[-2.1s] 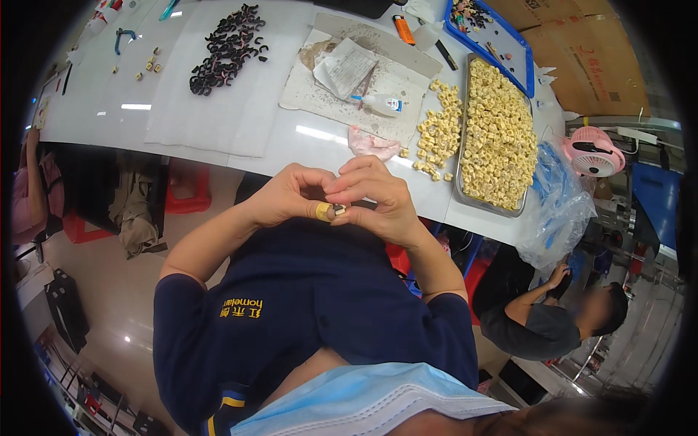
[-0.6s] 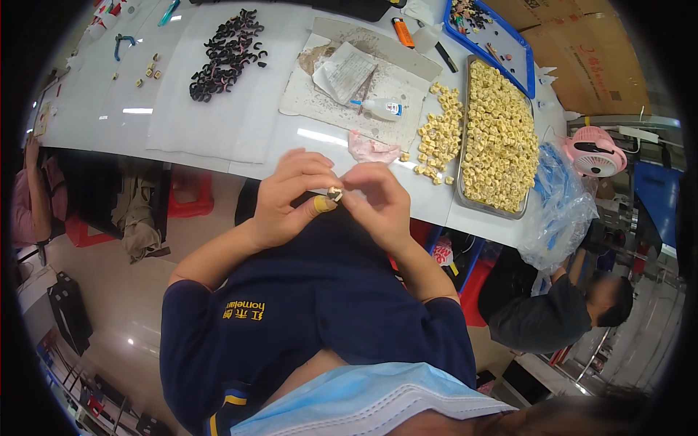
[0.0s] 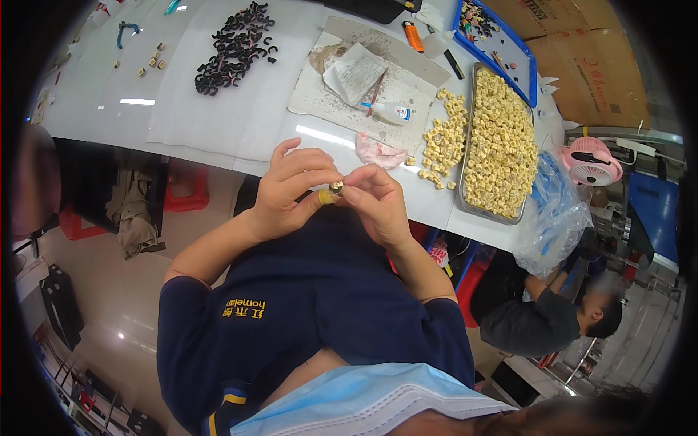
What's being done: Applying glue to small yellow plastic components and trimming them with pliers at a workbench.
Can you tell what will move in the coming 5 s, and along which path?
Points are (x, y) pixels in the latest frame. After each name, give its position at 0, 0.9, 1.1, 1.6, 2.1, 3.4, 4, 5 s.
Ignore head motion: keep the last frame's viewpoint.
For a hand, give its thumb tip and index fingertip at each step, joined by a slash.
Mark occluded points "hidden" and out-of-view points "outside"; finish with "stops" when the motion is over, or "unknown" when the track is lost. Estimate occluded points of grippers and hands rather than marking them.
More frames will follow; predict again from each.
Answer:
small yellow and black assembled component: (336, 189) (182, 85) (173, 81) (155, 73) stops
glue bottle with blue nozzle: (392, 112) (392, 112) (392, 112) (392, 112) (390, 114) (497, 75) (402, 184) (397, 201)
pink cloth: (380, 153) (380, 153) (380, 153) (380, 153) (380, 153) (465, 86) (456, 84) (456, 84)
small black curved plastic piece: hidden hidden hidden hidden (322, 159) (324, 171) (334, 181) hidden
left hand: (333, 195)/(336, 180) (188, 94)/(183, 82) (163, 78)/(160, 67) (194, 61)/(203, 47) (317, 161)/(325, 144) (317, 175)/(323, 159) (329, 191)/(333, 171) unknown
right hand: (349, 190)/(348, 180) (368, 165)/(363, 157) (368, 167)/(364, 162) (384, 155)/(381, 149) (389, 121)/(396, 104) (489, 73)/(488, 73) (399, 189)/(401, 176) (390, 197)/(399, 194)

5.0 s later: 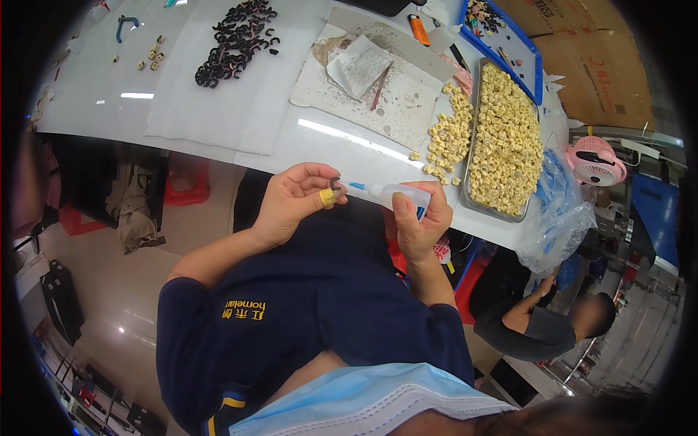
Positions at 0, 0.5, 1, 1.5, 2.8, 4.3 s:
glue bottle with blue nozzle: (401, 197) (400, 196) (399, 197) hidden (402, 204) (395, 107)

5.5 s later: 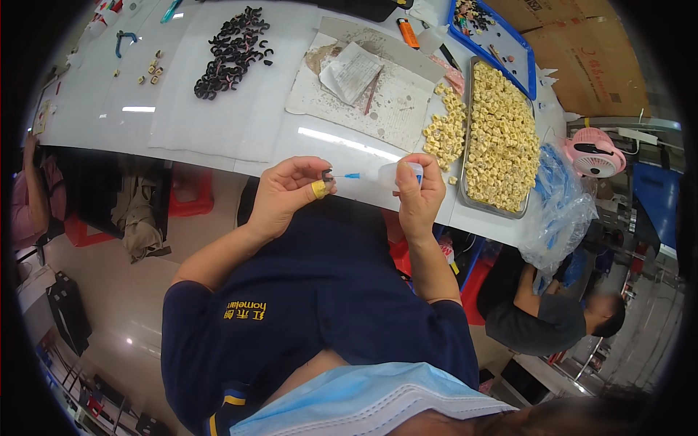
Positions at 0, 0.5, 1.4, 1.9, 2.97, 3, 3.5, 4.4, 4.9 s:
glue bottle with blue nozzle: (398, 175) (385, 107) (397, 107) stops
small black curved plastic piece: (326, 175) (324, 178) (341, 183) (339, 181) (337, 204) (337, 205) (340, 197) (341, 185) (337, 186)
small yellow plastic component: hidden hidden hidden (350, 182) (342, 205) (342, 205) (343, 198) (343, 188) (339, 188)
left hand: (321, 187)/(326, 165) (320, 189)/(324, 170) (334, 192)/(341, 173) (333, 186)/(339, 171) (335, 203)/(342, 156) (335, 205)/(341, 158) (334, 192)/(344, 167) (329, 177)/(340, 171) (328, 179)/(332, 176)
right hand: (398, 168)/(402, 163) (386, 110)/(396, 111) (372, 178)/(366, 165) (352, 189)/(345, 155) (342, 212)/(344, 189) (342, 213)/(344, 191) (342, 205)/(352, 183) (349, 192)/(358, 176) (347, 195)/(362, 166)

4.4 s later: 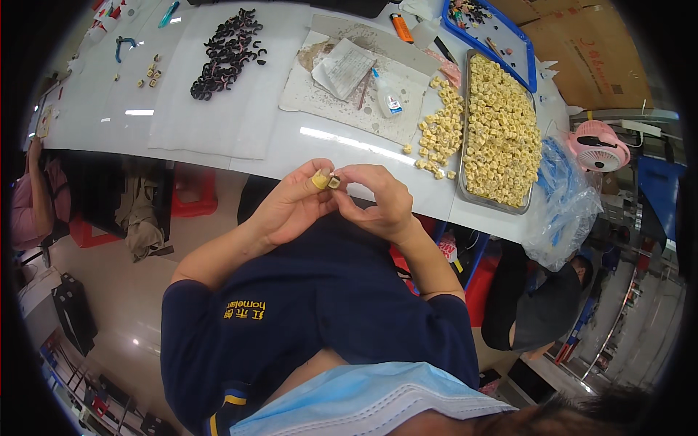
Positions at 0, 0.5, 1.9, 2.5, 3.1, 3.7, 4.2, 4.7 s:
small black curved plastic piece: hidden hidden hidden (205, 44) (318, 157) (332, 178) stops
left hand: (320, 172)/(332, 166) (319, 174)/(324, 172) (209, 45)/(215, 38) (197, 46)/(202, 40) (307, 159)/(317, 145) (326, 178)/(335, 162) (323, 185)/(329, 166) (325, 189)/(333, 172)
right hand: (341, 188)/(348, 170) (339, 190)/(352, 159) (367, 165)/(368, 157) (399, 102)/(405, 89) (382, 109)/(393, 97) (399, 175)/(401, 164) (385, 187)/(392, 176) (388, 193)/(396, 187)

